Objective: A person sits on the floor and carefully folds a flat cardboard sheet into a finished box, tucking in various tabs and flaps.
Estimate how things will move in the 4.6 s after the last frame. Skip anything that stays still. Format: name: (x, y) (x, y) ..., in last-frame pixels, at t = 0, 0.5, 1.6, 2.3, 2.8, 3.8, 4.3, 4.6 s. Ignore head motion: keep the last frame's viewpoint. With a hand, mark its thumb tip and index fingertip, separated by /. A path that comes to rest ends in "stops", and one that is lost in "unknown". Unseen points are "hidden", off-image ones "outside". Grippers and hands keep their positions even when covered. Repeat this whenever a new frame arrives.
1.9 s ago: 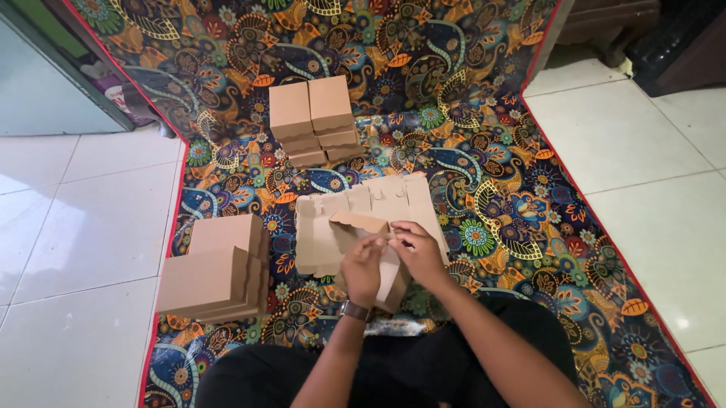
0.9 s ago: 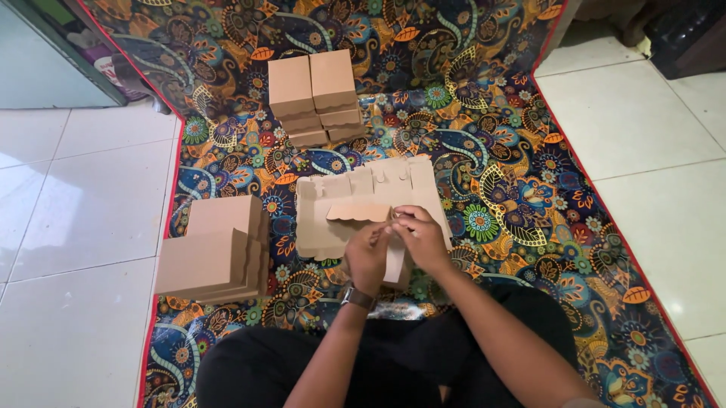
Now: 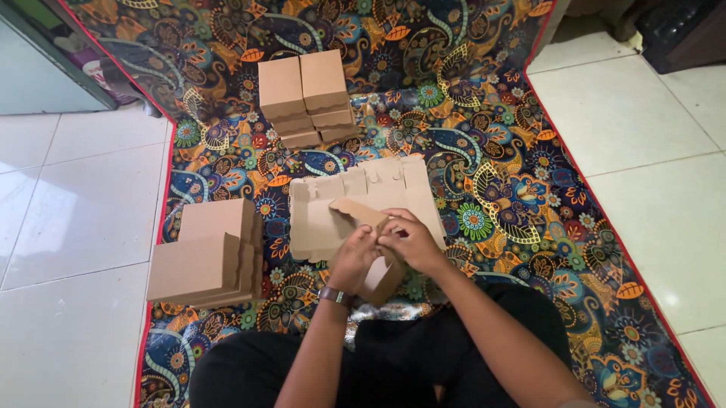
brown cardboard box with scalloped lid: (370, 249) (364, 250) (360, 256) (369, 256) (351, 258) (376, 246) stops
left hand: (372, 236)/(370, 233) (374, 235)/(370, 237) (377, 240)/(379, 240) (380, 237)/(384, 241) (387, 229)/(386, 238) (340, 250)/(340, 216) (335, 250)/(345, 231) (334, 267)/(346, 239)
right hand: (377, 240)/(382, 235) (373, 238)/(380, 237) (377, 253)/(385, 236) (393, 260)/(382, 219) (387, 252)/(381, 217) (411, 229)/(402, 208) (406, 228)/(398, 213) (407, 229)/(404, 225)

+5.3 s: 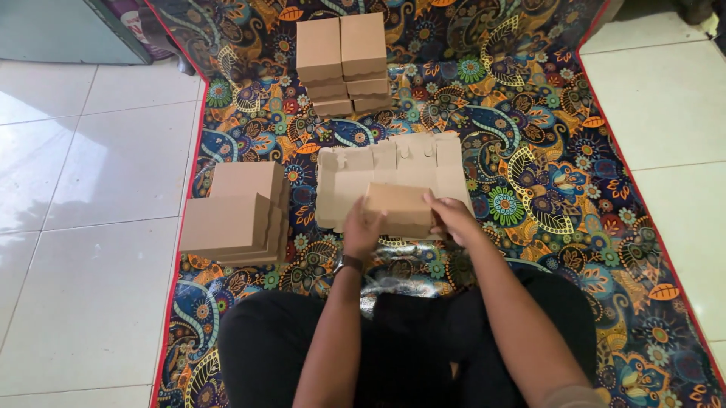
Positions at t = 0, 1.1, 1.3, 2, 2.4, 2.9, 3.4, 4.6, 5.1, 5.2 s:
brown cardboard box with scalloped lid: (399, 211) (392, 195) (388, 199) (404, 204) (411, 206) (404, 203) (393, 200) (384, 205) (378, 204) (379, 202)
left hand: (389, 216)/(367, 196) (407, 227)/(374, 200) (408, 231)/(376, 198) (421, 248)/(407, 208) (439, 258)/(434, 222) (423, 243)/(418, 211) (401, 232)/(389, 199) (401, 216)/(382, 205) (397, 214)/(373, 197) (397, 214)/(371, 191)
right hand: (425, 196)/(432, 204) (414, 205)/(412, 204) (431, 204)/(434, 198) (440, 210)/(440, 217) (447, 214)/(453, 217) (440, 216)/(446, 219) (420, 201)/(426, 184) (408, 205)/(417, 191) (401, 211)/(406, 194) (405, 209)/(408, 191)

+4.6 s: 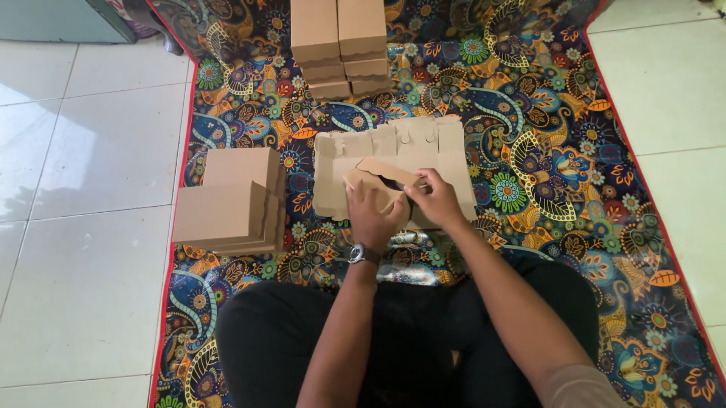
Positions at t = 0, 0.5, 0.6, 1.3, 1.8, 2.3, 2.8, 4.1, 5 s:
brown cardboard box with scalloped lid: (381, 190) (375, 190) (376, 187) (369, 175) (222, 135) (221, 157) (222, 165) stops
flat die-cut cardboard sheet: (392, 165) (392, 165) (392, 165) (392, 165) (392, 165) (392, 165) (392, 165) (397, 188) (405, 183)
left hand: (398, 202)/(379, 191) (394, 200)/(370, 182) (394, 200)/(367, 177) (356, 164)/(317, 164) (206, 129)/(177, 144) (209, 159)/(185, 181) (210, 182)/(186, 201) (379, 218)/(378, 220) (373, 213)/(373, 200)
right hand: (406, 190)/(414, 176) (398, 197)/(403, 179) (402, 195)/(405, 176) (387, 209)/(369, 191) (393, 195)/(392, 170) (398, 193)/(400, 172) (420, 187)/(426, 168) (437, 209)/(433, 205) (402, 213)/(400, 202)

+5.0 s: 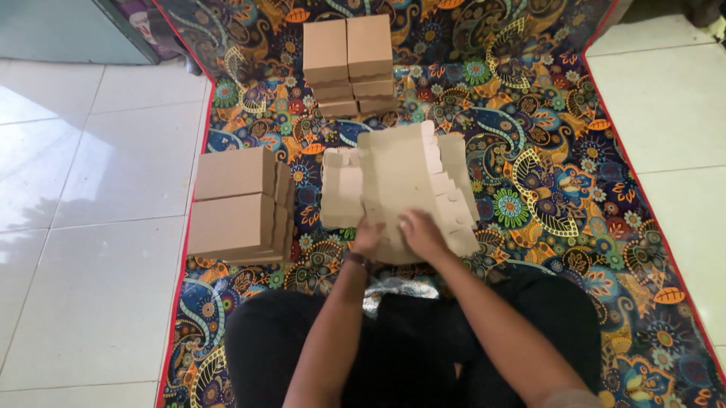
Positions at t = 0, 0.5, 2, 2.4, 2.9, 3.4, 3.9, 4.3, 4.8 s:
flat die-cut cardboard sheet: (408, 193) (399, 183) (398, 176) (396, 181) (390, 186) (404, 198) (405, 220) (400, 225) (405, 220)
left hand: (377, 223)/(377, 211) (371, 215)/(354, 200) (403, 233)/(394, 208) (394, 223)/(393, 211) (398, 229)/(391, 208) (372, 218)/(372, 218) (387, 242)/(358, 221) (381, 229)/(375, 218) (376, 213)/(353, 208)
right hand: (405, 223)/(404, 212) (441, 227)/(451, 215) (443, 207)/(451, 206) (424, 220)/(417, 214) (398, 237)/(401, 214) (438, 200)/(439, 209) (416, 215)/(428, 203) (399, 219)/(414, 228) (424, 211)/(455, 197)

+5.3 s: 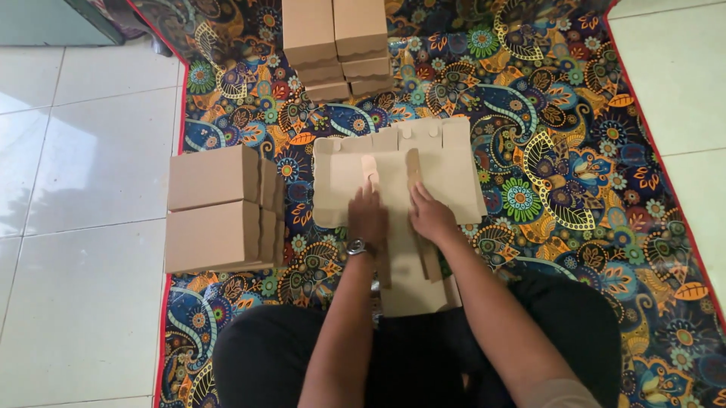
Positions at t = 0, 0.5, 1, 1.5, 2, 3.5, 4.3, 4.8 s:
flat die-cut cardboard sheet: (400, 229) (403, 228) (395, 209) (395, 201) (396, 195) (386, 197) (396, 205) (395, 226)
left hand: (381, 206)/(376, 188) (393, 198)/(377, 191) (348, 207)/(342, 178) (363, 257)/(374, 231) (374, 260)/(373, 244) (372, 253)/(356, 220) (381, 245)/(370, 241) (375, 250)/(366, 232)
right hand: (413, 211)/(412, 188) (417, 211)/(417, 190) (436, 195)/(439, 174) (417, 266)/(407, 254) (421, 257)/(418, 252) (412, 251)/(405, 237) (405, 251)/(418, 251) (413, 235)/(422, 227)

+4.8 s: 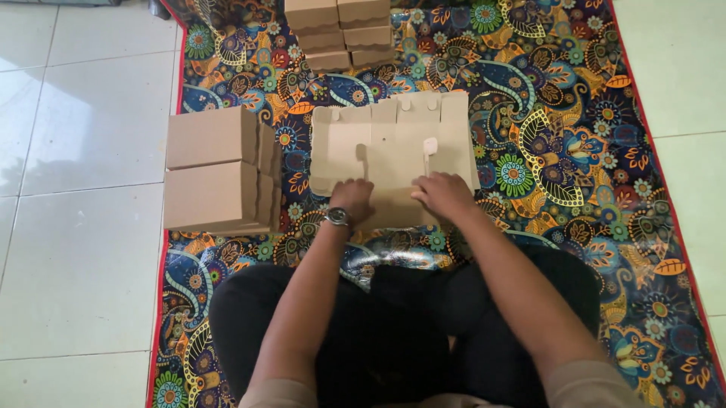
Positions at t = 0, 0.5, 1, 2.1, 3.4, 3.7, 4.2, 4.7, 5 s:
flat die-cut cardboard sheet: (396, 187) (397, 185) (396, 180) (399, 192) (389, 217) (398, 201) (410, 198) (390, 217) (389, 215)
left hand: (375, 210)/(367, 192) (373, 200)/(372, 174) (381, 222)/(393, 194) (404, 235)/(407, 200) (404, 234)/(400, 202) (406, 237)/(404, 206) (396, 204)/(395, 172) (363, 164)/(363, 163) (360, 172)/(365, 161)
right hand: (413, 194)/(422, 188) (429, 202)/(432, 177) (426, 199)/(425, 169) (428, 153)/(432, 129) (415, 231)/(400, 211) (440, 158)/(419, 145) (428, 155)/(420, 141) (423, 166)/(405, 162) (416, 170)/(408, 162)

